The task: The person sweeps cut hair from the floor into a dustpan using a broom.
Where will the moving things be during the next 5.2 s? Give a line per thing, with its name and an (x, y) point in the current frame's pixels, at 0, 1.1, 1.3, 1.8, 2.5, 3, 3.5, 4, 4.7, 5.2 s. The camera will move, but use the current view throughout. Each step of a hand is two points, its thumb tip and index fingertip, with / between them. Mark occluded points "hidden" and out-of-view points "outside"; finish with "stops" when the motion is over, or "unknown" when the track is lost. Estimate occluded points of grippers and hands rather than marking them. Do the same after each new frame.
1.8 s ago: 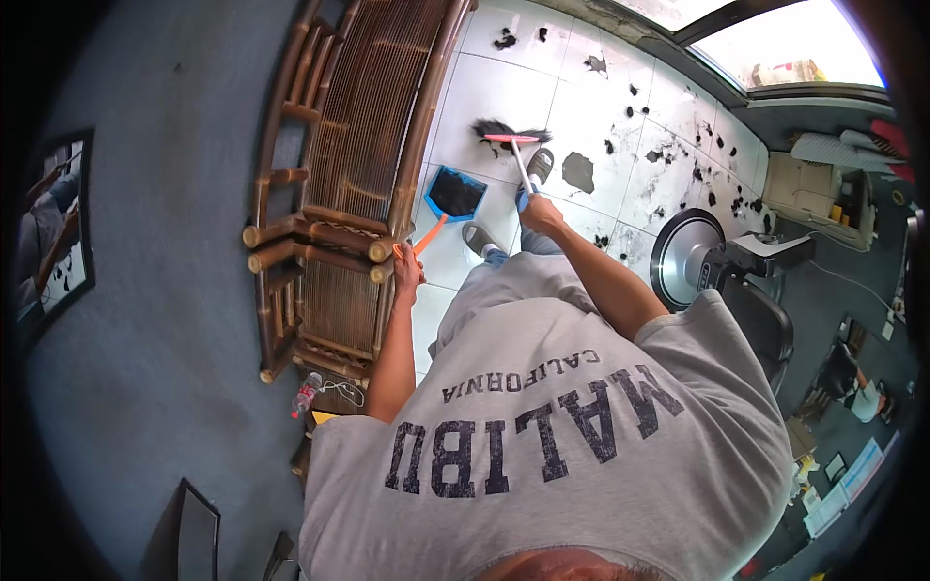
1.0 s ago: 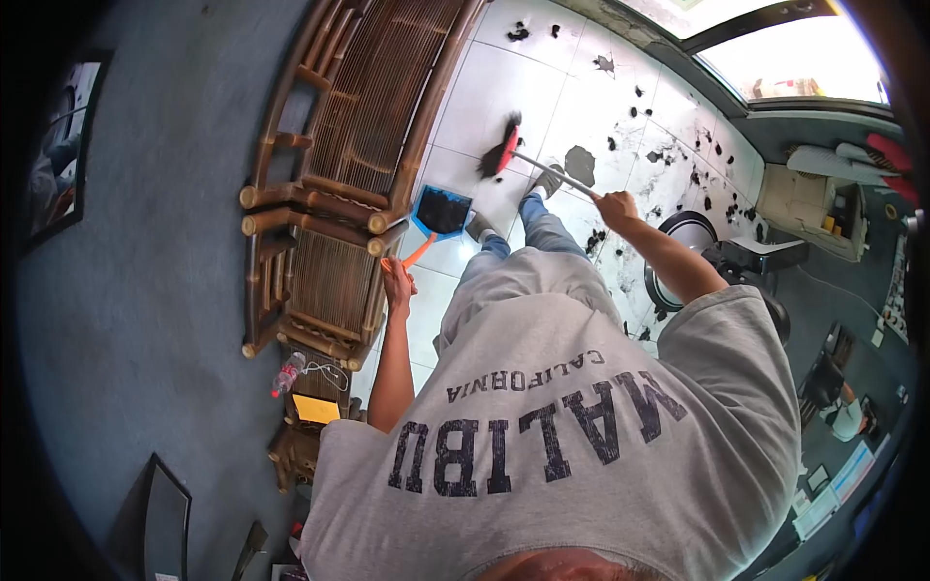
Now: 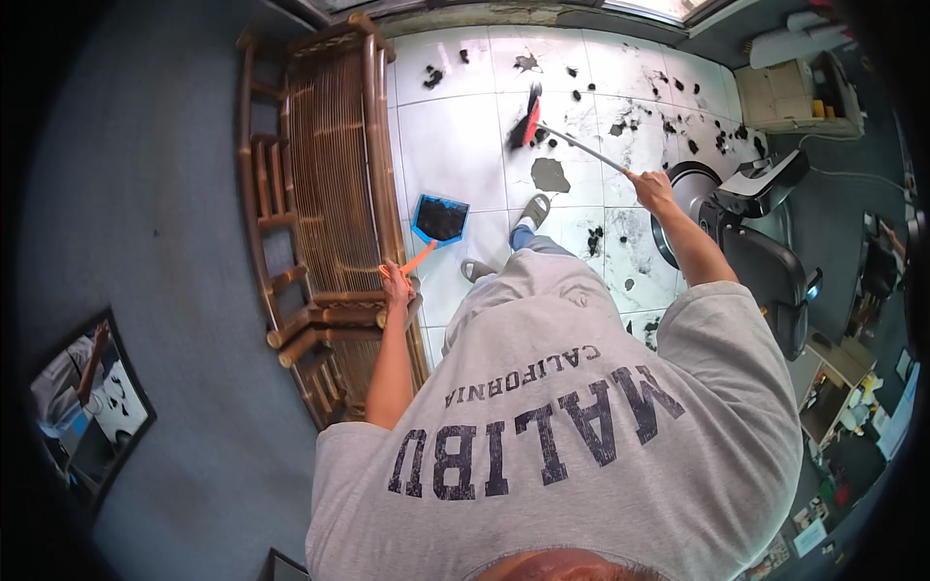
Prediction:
red broom with black bristles and gray handle: (536, 123) (505, 82) (501, 86) (481, 85) (449, 106) (468, 94) (461, 90) (452, 102) (477, 98) (552, 79)
blue dustpan with orange handle: (439, 221) (458, 130) (457, 131) (448, 139) (448, 139) (448, 139) (448, 139) (448, 139) (454, 137) (464, 135)
left hand: (389, 261)/(401, 269) (417, 103)/(415, 119) (425, 104)/(421, 123) (374, 81)/(381, 83) unknown
right hand: (637, 181)/(623, 169) (513, 195)/(524, 185) (506, 187)/(517, 179) (494, 176)/(506, 170) (474, 187)/(484, 178) (481, 188)/(493, 180) (477, 185)/(489, 177) (484, 195)/(494, 187) (503, 180)/(504, 176) (554, 162)/(553, 160)

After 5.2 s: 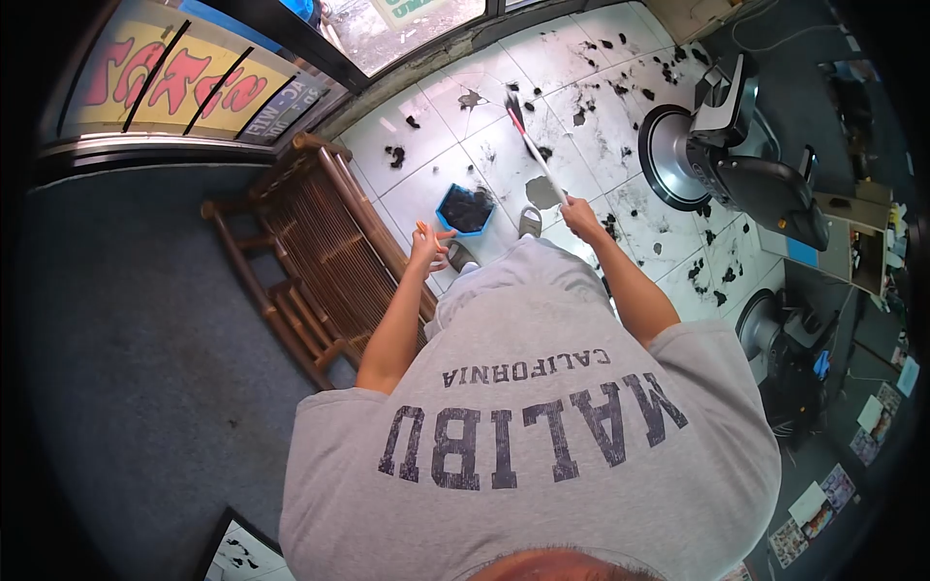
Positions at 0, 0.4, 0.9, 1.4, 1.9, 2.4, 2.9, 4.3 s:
red broom with black bristles and gray handle: (522, 131) (486, 147) (465, 173) (536, 144) (488, 174) (475, 148) (438, 196) (365, 180)
blue dustpan with orange handle: (465, 212) (467, 210) (465, 212) (466, 214) (463, 217) (453, 220) (441, 224) (419, 239)
left hand: (430, 225)/(432, 232) (435, 228)/(443, 232) (435, 229)/(442, 235) (429, 232)/(437, 237) (438, 230)/(435, 236) (409, 241)/(416, 250) (404, 241)/(421, 253) (384, 280)/(391, 278)
right hand: (562, 209)/(558, 206) (563, 220)/(560, 211) (546, 228)/(542, 223) (567, 222)/(565, 220) (547, 249)/(546, 237) (540, 225)/(539, 215) (518, 280)/(521, 267) (454, 215)/(448, 210)

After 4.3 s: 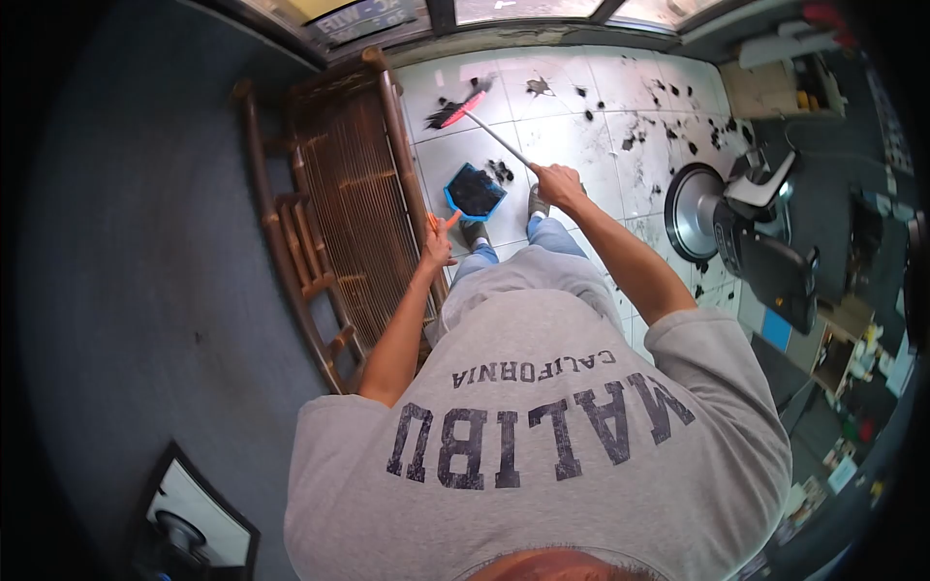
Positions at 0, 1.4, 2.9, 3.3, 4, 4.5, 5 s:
red broom with black bristles and gray handle: (465, 110) (512, 114) (508, 106) (489, 107) (518, 104) (535, 104) (532, 134)
blue dustpan with orange handle: (474, 193) (491, 184) stops
left hand: (443, 219)/(443, 220) (466, 240)/(475, 248) (470, 251)/(477, 257) (469, 256)/(477, 263) (466, 259)/(475, 264) (464, 254)/(470, 260) (461, 252)/(466, 258)
right hand: (544, 182)/(536, 175) (589, 130)/(581, 130) (573, 145)/(568, 145) (590, 141)/(575, 137) (653, 119)/(637, 110) (638, 94)/(628, 91) (632, 108)/(623, 105)

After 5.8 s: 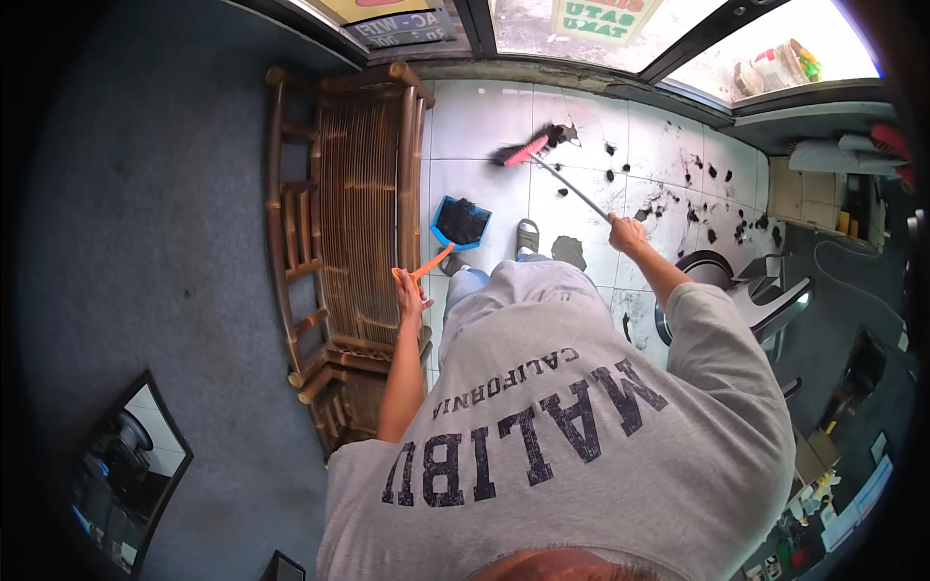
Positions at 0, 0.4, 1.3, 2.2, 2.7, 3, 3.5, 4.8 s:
red broom with black bristles and gray handle: (529, 153) (514, 130) (640, 123) (531, 91) (513, 97) (586, 117) (553, 98) (539, 139)
blue dustpan with orange handle: (459, 224) (462, 187) (510, 130) (497, 121) (500, 123) (501, 127) (497, 128) (464, 133)
left hand: (403, 270)/(410, 272) (395, 227)/(404, 230) (450, 124)/(447, 134) (475, 98)/(467, 110) (472, 109)/(467, 123) (459, 109)/(454, 120) (469, 107)/(462, 118) (421, 104)/(420, 114)
right hand: (619, 229)/(610, 219) (597, 233)/(592, 221) (625, 188)/(624, 191) (547, 197)/(555, 194) (538, 191)/(540, 190) (567, 210)/(564, 210) (541, 203)/(543, 200) (539, 220)/(537, 224)

